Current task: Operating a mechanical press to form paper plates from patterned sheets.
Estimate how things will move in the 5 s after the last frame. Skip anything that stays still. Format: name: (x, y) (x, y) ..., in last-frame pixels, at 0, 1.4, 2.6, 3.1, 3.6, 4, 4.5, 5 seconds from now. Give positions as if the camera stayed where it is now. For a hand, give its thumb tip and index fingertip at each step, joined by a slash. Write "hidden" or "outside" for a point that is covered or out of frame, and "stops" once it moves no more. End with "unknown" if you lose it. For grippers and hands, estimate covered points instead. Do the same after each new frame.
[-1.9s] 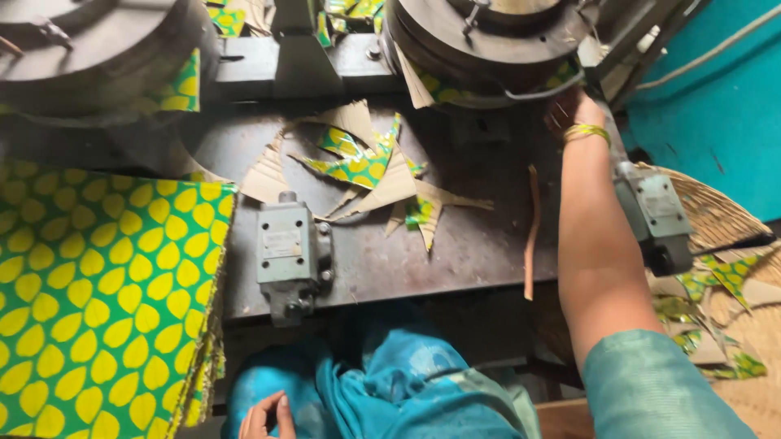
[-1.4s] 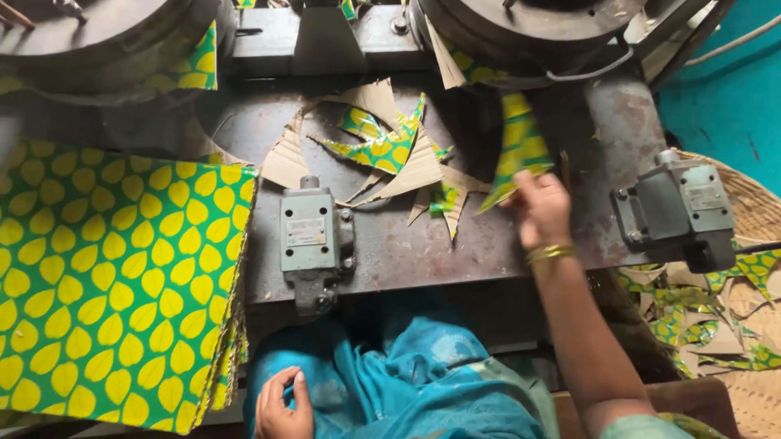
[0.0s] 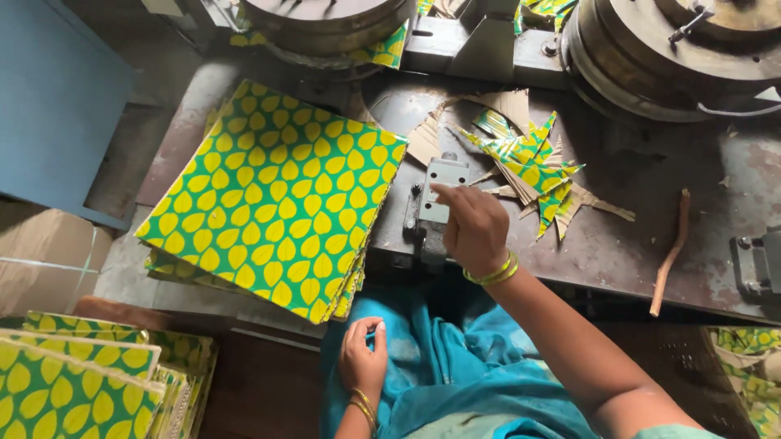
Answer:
green and yellow paper offcut: (386, 50) (386, 50) (386, 50) (388, 43) (430, 61) (519, 139) stops
leaf-patterned paper plate: hidden hidden (326, 7) (326, 7) (326, 7) (326, 7) (343, 4) (280, 137)
black valve lever: (454, 239) (467, 193) (465, 229) stops
left hand: (379, 321)/(378, 319) (262, 360)/(248, 385) (265, 358)/(251, 381) unknown
right hand: (449, 194)/(432, 181) (469, 154)/(447, 149) (462, 193)/(449, 184) (409, 59)/(415, 67) (435, 67)/(434, 74) (507, 105)/(524, 68) (355, 65)/(362, 33) (276, 223)/(254, 172)

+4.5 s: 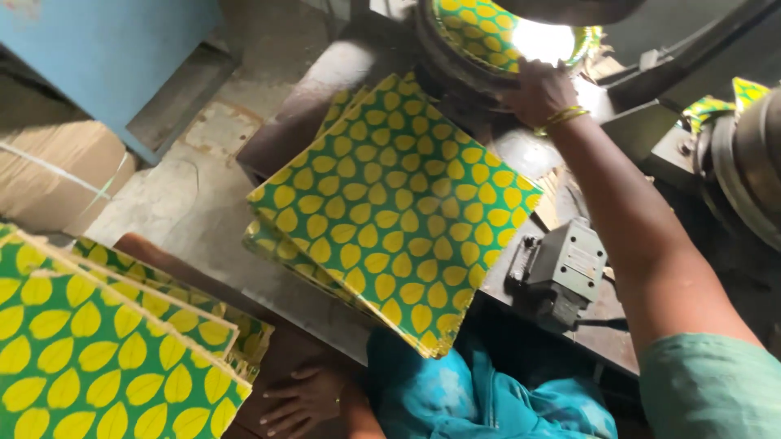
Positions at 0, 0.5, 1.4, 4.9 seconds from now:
leaf-patterned paper plate: (510, 32) (453, 152) (435, 235) outside
left hand: (290, 373)/(262, 396) (284, 367)/(256, 391) (492, 304)/(484, 281) unknown
right hand: (502, 94)/(521, 67) (421, 239)/(421, 178) outside outside

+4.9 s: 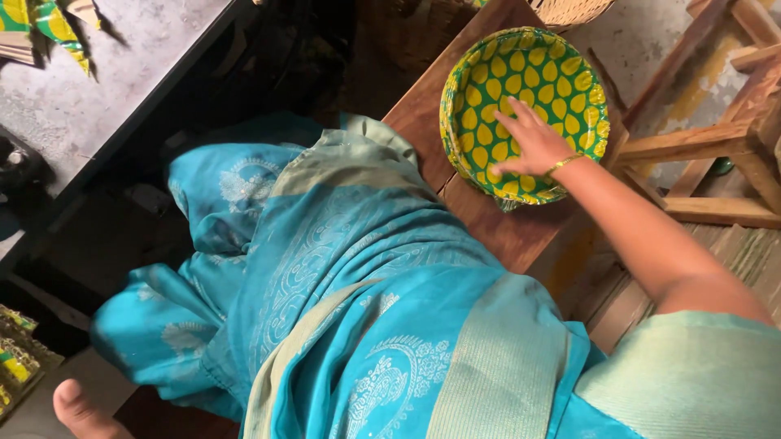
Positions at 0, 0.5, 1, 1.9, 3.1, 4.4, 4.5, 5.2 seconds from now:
leaf-patterned paper plate: (527, 115) (527, 112) (421, 208) hidden hidden hidden hidden hidden
right hand: (493, 164)/(496, 108) (503, 160)/(497, 113) (234, 214)/(197, 189) unknown

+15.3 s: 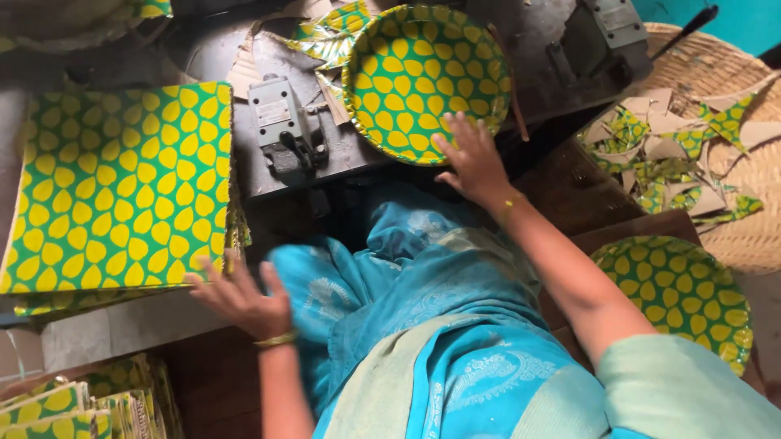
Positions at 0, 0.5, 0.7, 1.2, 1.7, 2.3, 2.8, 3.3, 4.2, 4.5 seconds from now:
leaf-patterned paper plate: (427, 83) (637, 183) (741, 233) (657, 286) (612, 299) stops
leaf-patterned square sheet: (122, 185) (122, 185) (122, 185) (122, 185) (172, 221) (441, 32) outside outside outside outside
black valve lever: (689, 28) (689, 28) (689, 28) (689, 28) (689, 28) (689, 28) (689, 28) (689, 28) (655, 31) (669, 50)
left hand: (266, 265)/(231, 251) (310, 265)/(297, 246) (302, 252)/(292, 233) (258, 257)/(216, 244) (230, 310)/(220, 304) (310, 266)/(273, 244) (330, 267)/(317, 249) (326, 265)/(315, 250) (329, 264)/(318, 248) (332, 264)/(321, 246)

